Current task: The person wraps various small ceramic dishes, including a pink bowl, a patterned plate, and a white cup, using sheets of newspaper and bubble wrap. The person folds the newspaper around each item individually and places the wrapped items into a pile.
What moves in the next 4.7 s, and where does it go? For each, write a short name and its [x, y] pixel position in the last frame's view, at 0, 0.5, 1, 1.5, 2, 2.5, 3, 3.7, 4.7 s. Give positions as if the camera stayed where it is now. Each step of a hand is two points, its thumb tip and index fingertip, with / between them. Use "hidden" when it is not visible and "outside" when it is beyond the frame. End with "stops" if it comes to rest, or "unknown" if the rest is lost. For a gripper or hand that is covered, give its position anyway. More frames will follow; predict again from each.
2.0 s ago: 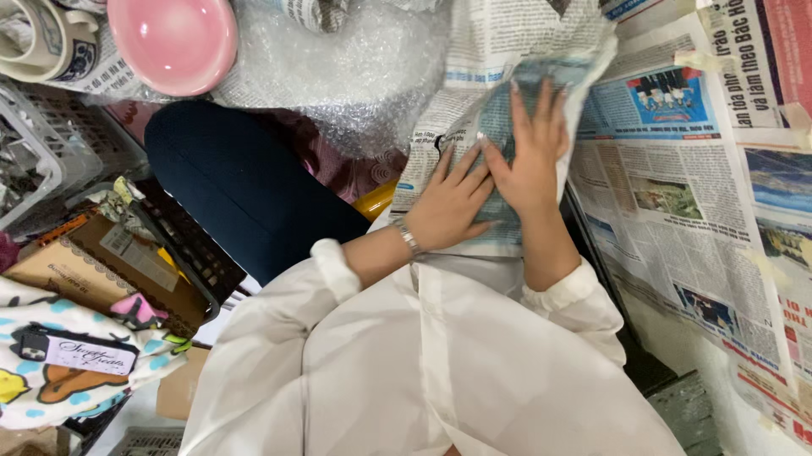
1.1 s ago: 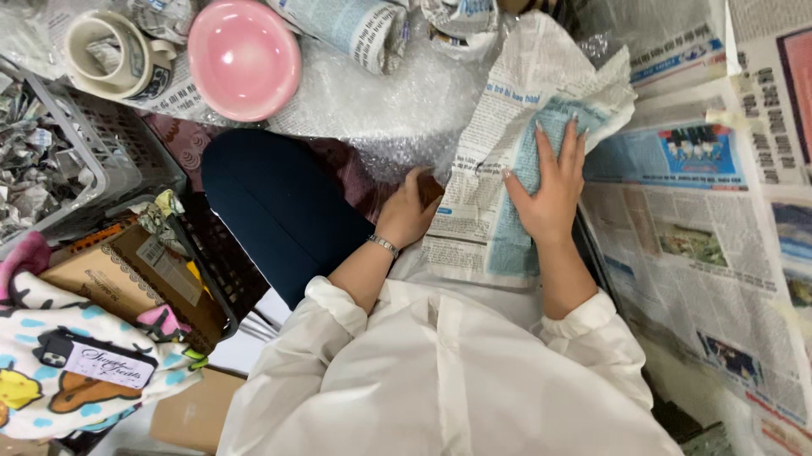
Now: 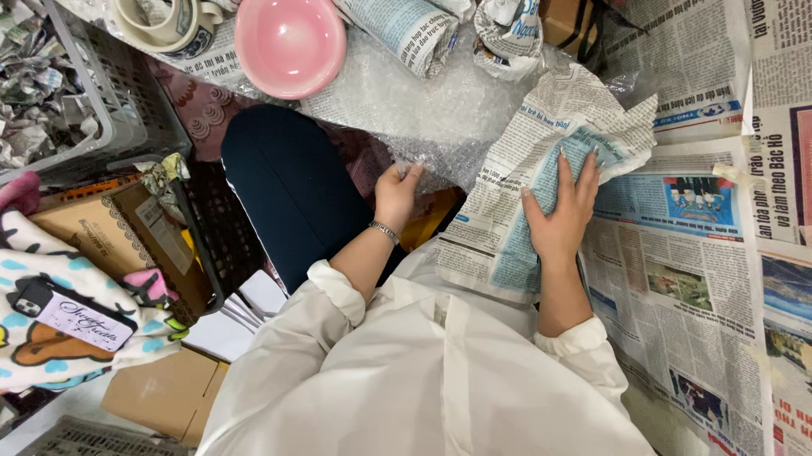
pink bowl: [289, 42] [289, 42] [289, 42] [291, 48] [292, 47] [271, 59] [564, 211] [567, 223] [549, 230]
newspaper sheet with blue panel and red headline: [539, 184] [541, 183] [540, 181] [539, 186] [539, 184] [542, 181] [580, 132] [567, 163] [571, 196]
left hand: [421, 166]/[425, 173] [419, 165]/[414, 175] [305, 92]/[320, 101] [306, 74]/[331, 85] [304, 74]/[325, 99] [289, 95]/[312, 112] [512, 231]/[500, 252] [522, 231]/[503, 252] [575, 186]/[588, 143]
right hand: [524, 194]/[562, 158] [523, 193]/[561, 158] [524, 195]/[563, 159] [525, 196]/[562, 160] [525, 197]/[561, 162] [528, 197]/[562, 160] [611, 175]/[600, 158] [648, 197]/[647, 192] [550, 254]/[563, 243]

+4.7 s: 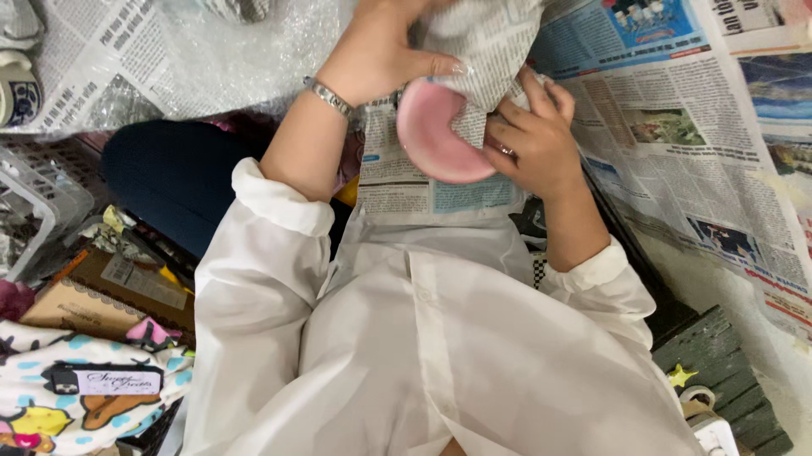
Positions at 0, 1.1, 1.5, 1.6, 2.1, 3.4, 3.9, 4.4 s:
pink bowl: [450, 129] [454, 131] [445, 138] [444, 136] [457, 126] [467, 105] [458, 111] [456, 111]
newspaper sheet with blue panel and red headline: [469, 76] [468, 114] [462, 119] [460, 118] [458, 111] [474, 105] [471, 113] [473, 113]
left hand: [459, 64]/[450, 3] [479, 166]/[475, 124] [474, 174]/[471, 129] [475, 169]/[469, 124] [443, 185]/[447, 161] [427, 104]/[425, 60] [428, 114]/[429, 69] [426, 114]/[427, 66]
right hand: [485, 150]/[492, 132] [514, 181]/[507, 191] [518, 173]/[509, 183] [528, 172]/[517, 167] [466, 176]/[479, 128] [472, 152]/[471, 127] stops

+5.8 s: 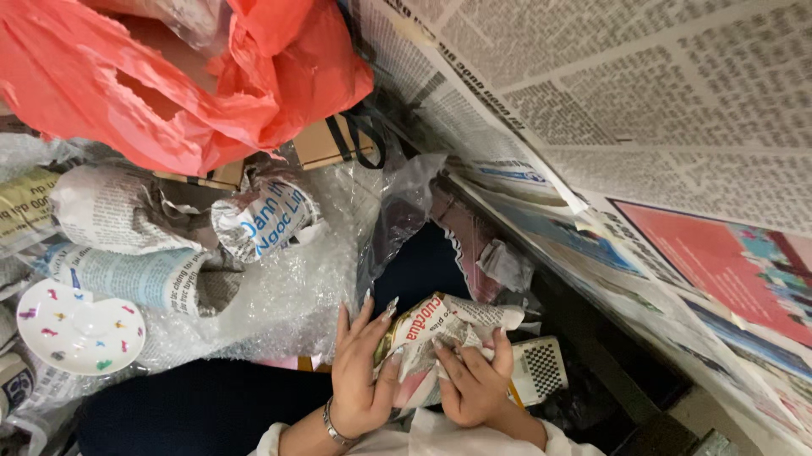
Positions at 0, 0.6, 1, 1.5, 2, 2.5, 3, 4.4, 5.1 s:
pink bowl: [425, 362] [422, 378] [424, 375] [415, 326] [419, 352] [417, 321] [415, 332] [416, 331] [399, 346]
newspaper sheet with blue panel and red headline: [438, 342] [435, 354] [434, 355] [426, 311] [417, 350] [424, 311] [416, 319] [418, 320] [397, 338]
left hand: [390, 358]/[384, 323] [392, 360]/[385, 324] [393, 365]/[363, 326] [389, 374]/[387, 368] outside/[415, 411] [425, 423]/[418, 410] [357, 428]/[359, 419] [389, 327]/[357, 307] [367, 348]/[343, 322]
right hand: [442, 377]/[440, 349] [441, 379]/[438, 354] [445, 385]/[438, 362] [439, 343]/[435, 315] [449, 341]/[426, 335] [433, 339]/[425, 312] [431, 338]/[425, 314] [417, 362]/[406, 342] [410, 372]/[395, 367]

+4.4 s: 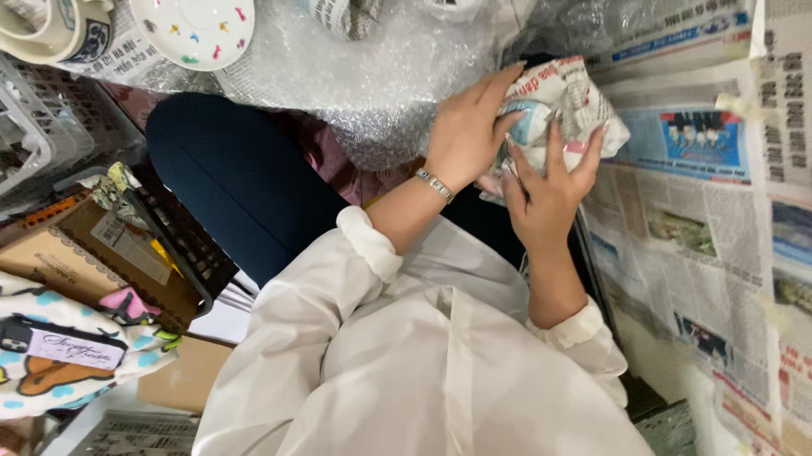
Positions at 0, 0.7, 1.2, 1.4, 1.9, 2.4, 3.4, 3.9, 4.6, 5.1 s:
pink bowl: [539, 133] [503, 149] outside outside outside [324, 12] [328, 19] outside outside outside
newspaper sheet with blue panel and red headline: [552, 120] [508, 140] outside outside outside [321, 6] outside outside outside outside
left hand: [519, 114]/[517, 65] [464, 142]/[456, 106] [280, 8]/outside [272, 2]/outside [290, 14]/outside [280, 18]/outside outside [207, 6]/outside [261, 9]/outside [228, 2]/outside
right hand: [506, 176]/[510, 151] [499, 179]/[494, 162] [356, 11]/outside outside outside outside outside outside outside outside

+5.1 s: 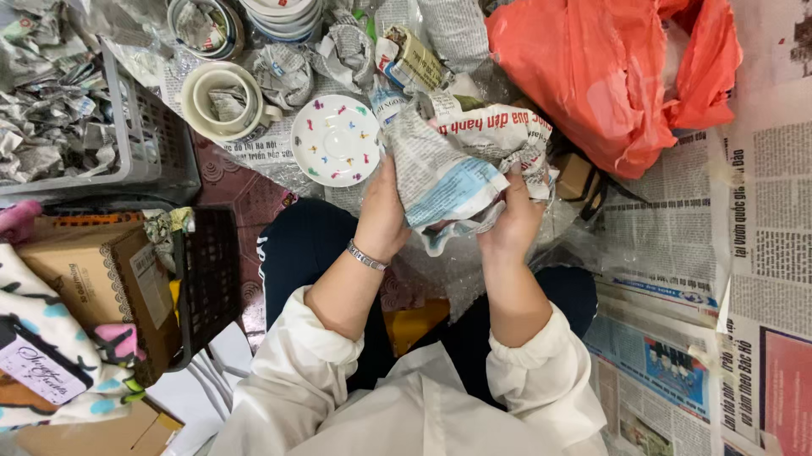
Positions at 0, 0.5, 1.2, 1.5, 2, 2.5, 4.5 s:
pink bowl: [463, 171] [443, 184] [496, 167] [485, 159] [437, 146] [440, 154] hidden
newspaper sheet with blue panel and red headline: [467, 165] [446, 167] [526, 148] [514, 138] [461, 137] [463, 152] outside
left hand: [389, 155]/[416, 139] [419, 180]/[412, 153] [473, 284]/[448, 165] [473, 228]/[426, 146] [431, 177]/[402, 132] [423, 186]/[410, 155] [430, 84]/[390, 19]
right hand: [515, 169]/[516, 147] [487, 190]/[515, 144] [531, 175]/[551, 148] [520, 173]/[527, 148] [473, 172]/[536, 134] [484, 193]/[516, 138] outside

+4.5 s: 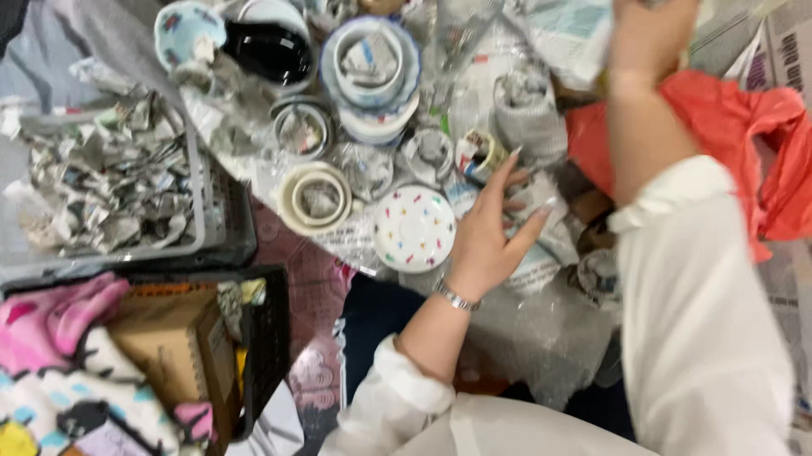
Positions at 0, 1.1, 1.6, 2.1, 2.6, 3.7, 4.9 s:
newspaper sheet with blue panel and red headline: [574, 35] outside [532, 30] stops
left hand: [544, 214]/[507, 150] [531, 183]/[529, 154] [536, 211]/[533, 184] [552, 271]/[560, 248] [518, 291]/[547, 221] [319, 205]/[307, 183] [309, 189]/[298, 186]
right hand: outside [538, 8]/outside [607, 135]/[644, 98] [556, 302]/[568, 278] [530, 292]/[537, 263] [524, 303]/[525, 262] [517, 301]/[516, 260]

